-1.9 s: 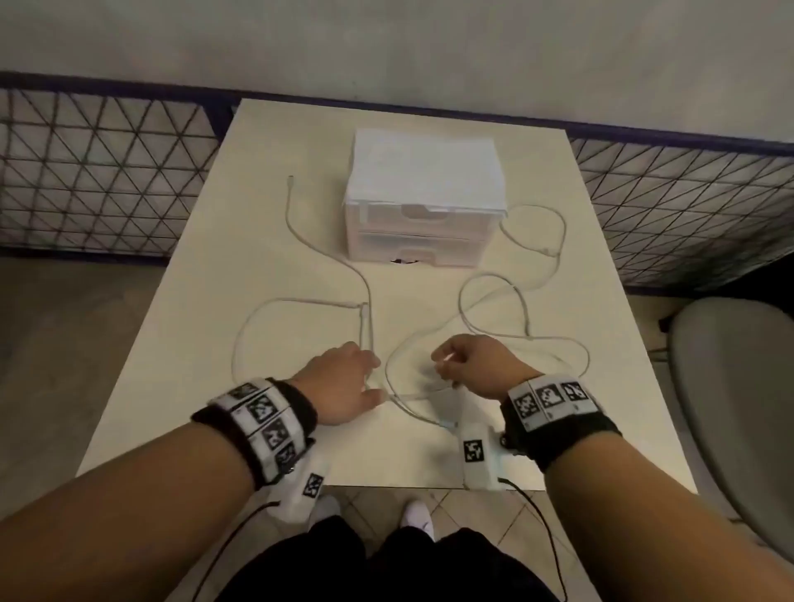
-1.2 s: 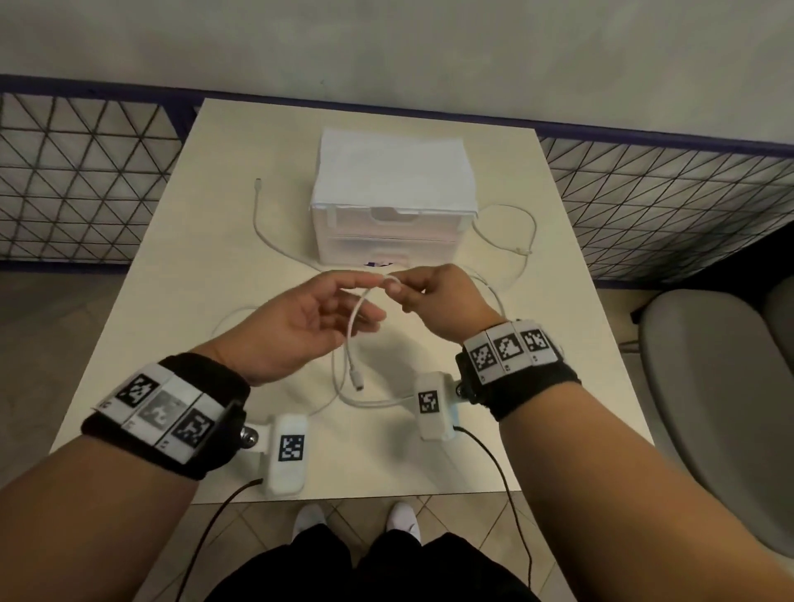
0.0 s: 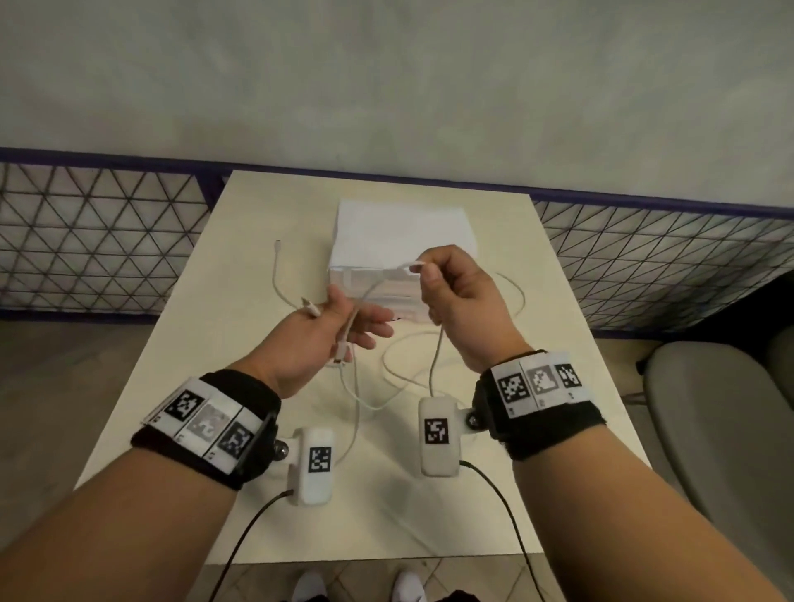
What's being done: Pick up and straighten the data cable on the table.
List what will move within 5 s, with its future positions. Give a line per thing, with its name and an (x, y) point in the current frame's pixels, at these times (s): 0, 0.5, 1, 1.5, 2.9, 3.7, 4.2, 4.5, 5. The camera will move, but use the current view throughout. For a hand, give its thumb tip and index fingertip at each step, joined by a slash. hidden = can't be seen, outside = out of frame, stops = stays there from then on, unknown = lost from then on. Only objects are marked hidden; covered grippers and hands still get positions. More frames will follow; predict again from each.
white data cable bunch: (355, 354) (349, 378) (369, 335) (349, 349) (356, 359) (374, 362) (421, 348) (431, 366) (334, 372)
left hand: (340, 281)/(386, 315) (323, 286)/(373, 308) (352, 270)/(375, 288) (174, 213)/(202, 233) (329, 268)/(355, 296) (378, 202)/(368, 233) (345, 185)/(321, 220) (381, 218)/(357, 245) (310, 209)/(298, 244)
right hand: (424, 267)/(416, 270) (433, 273)/(427, 276) (344, 351)/(348, 338) (481, 382)/(486, 384) (348, 365)/(344, 386) (398, 389)/(408, 381) (594, 399)/(600, 388) (590, 382)/(604, 371) (454, 332)/(435, 309)

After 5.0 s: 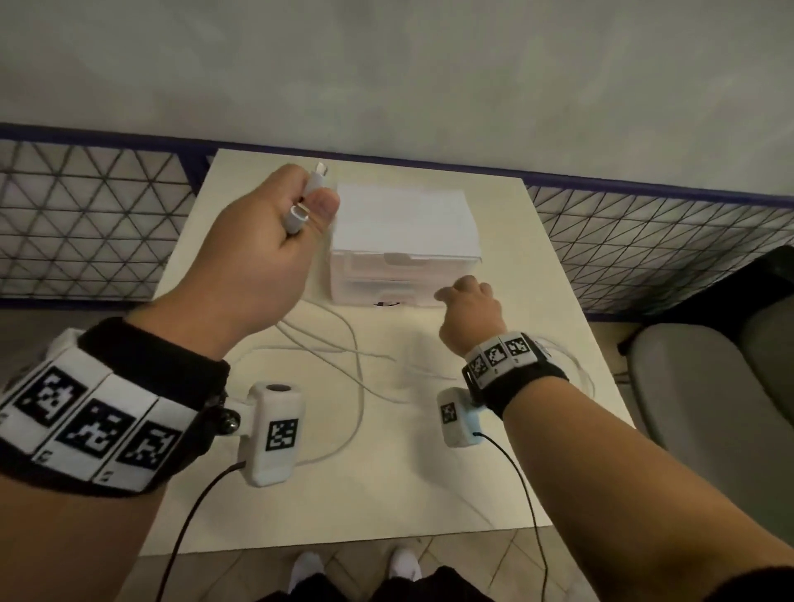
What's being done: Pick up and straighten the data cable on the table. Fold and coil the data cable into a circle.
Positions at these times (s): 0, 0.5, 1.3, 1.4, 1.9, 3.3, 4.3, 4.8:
white data cable bunch: (354, 357) (273, 382) (335, 319) (342, 322) (363, 275) (374, 373) (351, 374) (359, 281)
left hand: (330, 189)/(315, 226) (228, 238)/(216, 278) (377, 178)/(396, 225) (373, 165)/(387, 214) (356, 159)/(375, 202) (339, 164)/(334, 197) (391, 241)/(401, 274) (345, 167)/(374, 202)
right hand: (457, 316)/(437, 293) (331, 340)/(338, 345) (392, 187)/(411, 159) (381, 236)/(381, 194) (332, 295)/(324, 300) (481, 374)/(490, 312) (379, 232)/(369, 224) (363, 266)/(337, 302)

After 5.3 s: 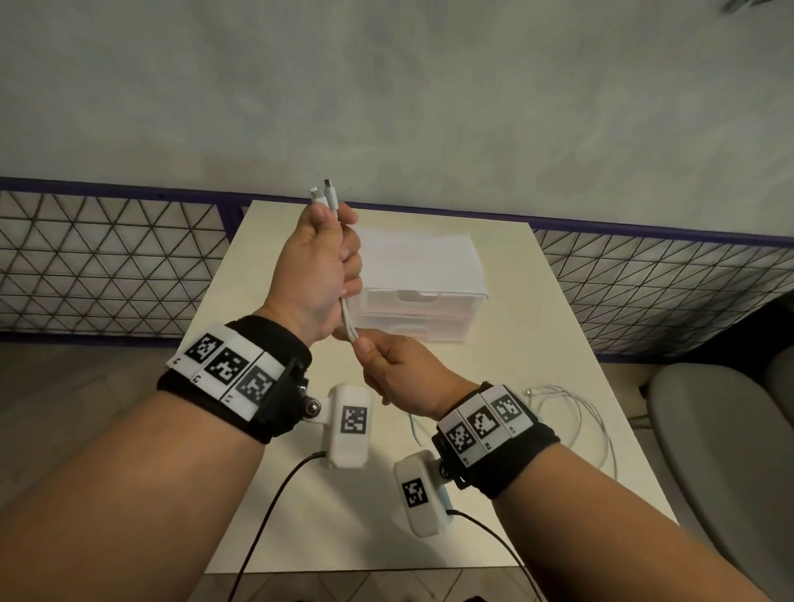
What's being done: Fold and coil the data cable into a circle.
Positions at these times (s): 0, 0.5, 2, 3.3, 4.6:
white data cable bunch: (350, 329) (350, 332) (378, 257) (363, 290) (301, 284)
left hand: (326, 201)/(355, 220) (301, 201)/(326, 220) (359, 266)/(380, 288) (358, 250)/(378, 274) (263, 244)/(282, 247)
right hand: (355, 336)/(332, 337) (380, 346)/(354, 333) (393, 274)/(391, 276) (384, 271)/(376, 277) (384, 358)/(360, 335)

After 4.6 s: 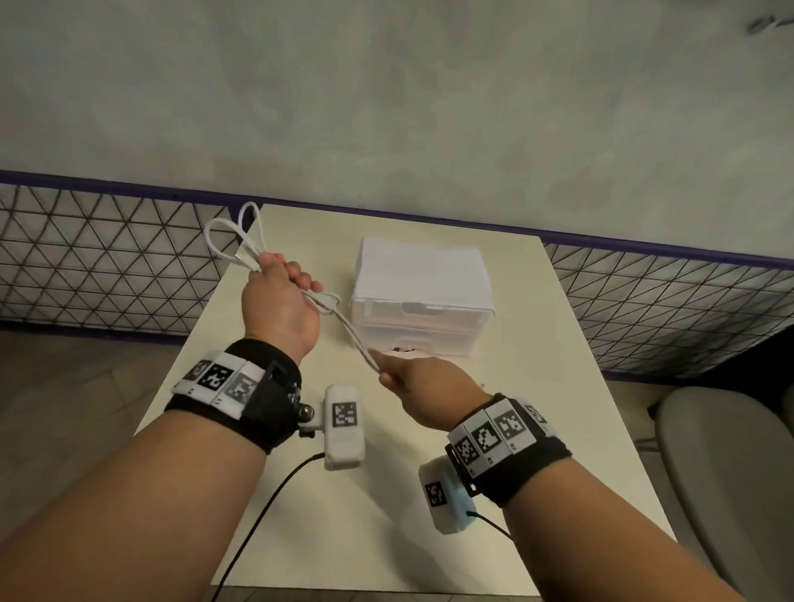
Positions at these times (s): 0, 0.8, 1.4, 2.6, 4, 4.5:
white data cable bunch: (304, 294) (375, 322) (364, 299) (383, 318) (369, 325) (317, 320)
left hand: (268, 253)/(287, 257) (369, 278)/(396, 324) (362, 282)/(372, 312) (403, 312)/(402, 346) (388, 291)/(398, 328) (290, 264)/(313, 285)
right hand: (385, 374)/(362, 348) (391, 305)/(385, 301) (403, 299)/(418, 298) (400, 284)/(397, 283) (374, 288)/(376, 252) (369, 349)/(354, 333)

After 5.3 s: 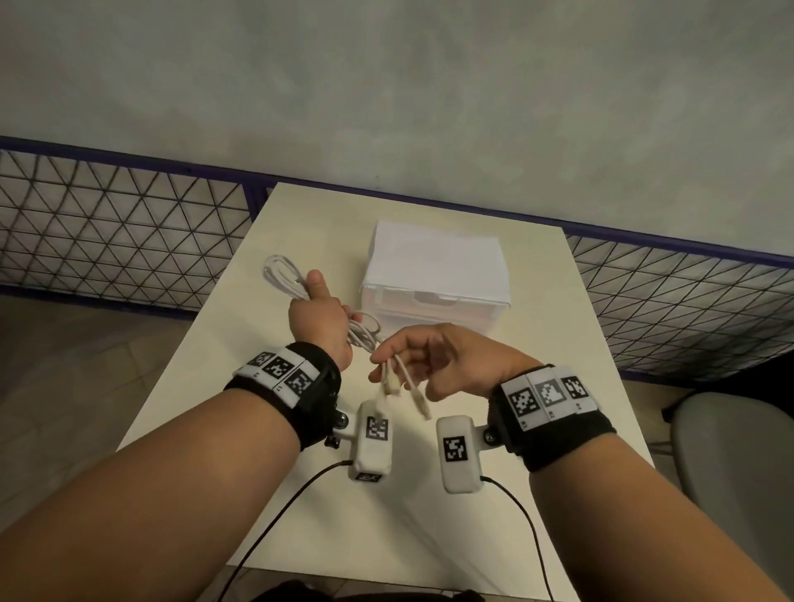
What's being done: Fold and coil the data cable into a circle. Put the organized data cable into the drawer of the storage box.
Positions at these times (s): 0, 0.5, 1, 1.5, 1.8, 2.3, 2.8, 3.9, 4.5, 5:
white data cable bunch: (335, 317) (351, 304) (374, 287) (377, 276) (380, 284) (393, 283) (401, 316) (409, 331) (458, 351) (517, 343)
translucent plastic drawer: (416, 324) (416, 324) (416, 324) (416, 324) (416, 324) (416, 324) (416, 324) (416, 324) (416, 324) (462, 284)
left hand: (310, 270)/(335, 293) (339, 264)/(357, 291) (364, 258)/(405, 275) (401, 275)/(408, 280) (394, 272)/(403, 275) (420, 286)/(422, 283) (402, 269)/(382, 244) (397, 281)/(395, 285) (412, 319)/(419, 327) (426, 358)/(427, 332)
right hand: (430, 396)/(373, 365) (388, 344)/(386, 353) (404, 302)/(414, 322) (395, 309)/(411, 332) (399, 335)/(411, 274) (406, 352)/(406, 363) (411, 374)/(413, 380) (406, 359)/(416, 374) (457, 373)/(468, 390) (510, 361)/(517, 379)

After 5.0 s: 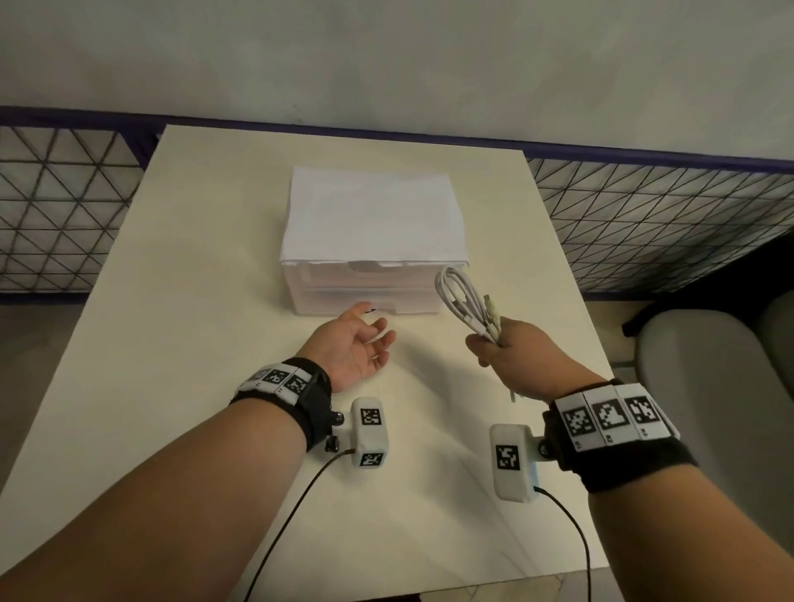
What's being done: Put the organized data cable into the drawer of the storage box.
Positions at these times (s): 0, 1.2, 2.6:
white data cable bunch: (478, 313) (364, 317) (355, 294)
translucent plastic drawer: (367, 300) (355, 344) (340, 311)
left hand: (374, 338)/(374, 304) (390, 399)/(389, 367) (372, 342)/(365, 317)
right hand: (471, 336)/(481, 355) (384, 328)/(395, 315) (409, 307)/(396, 298)

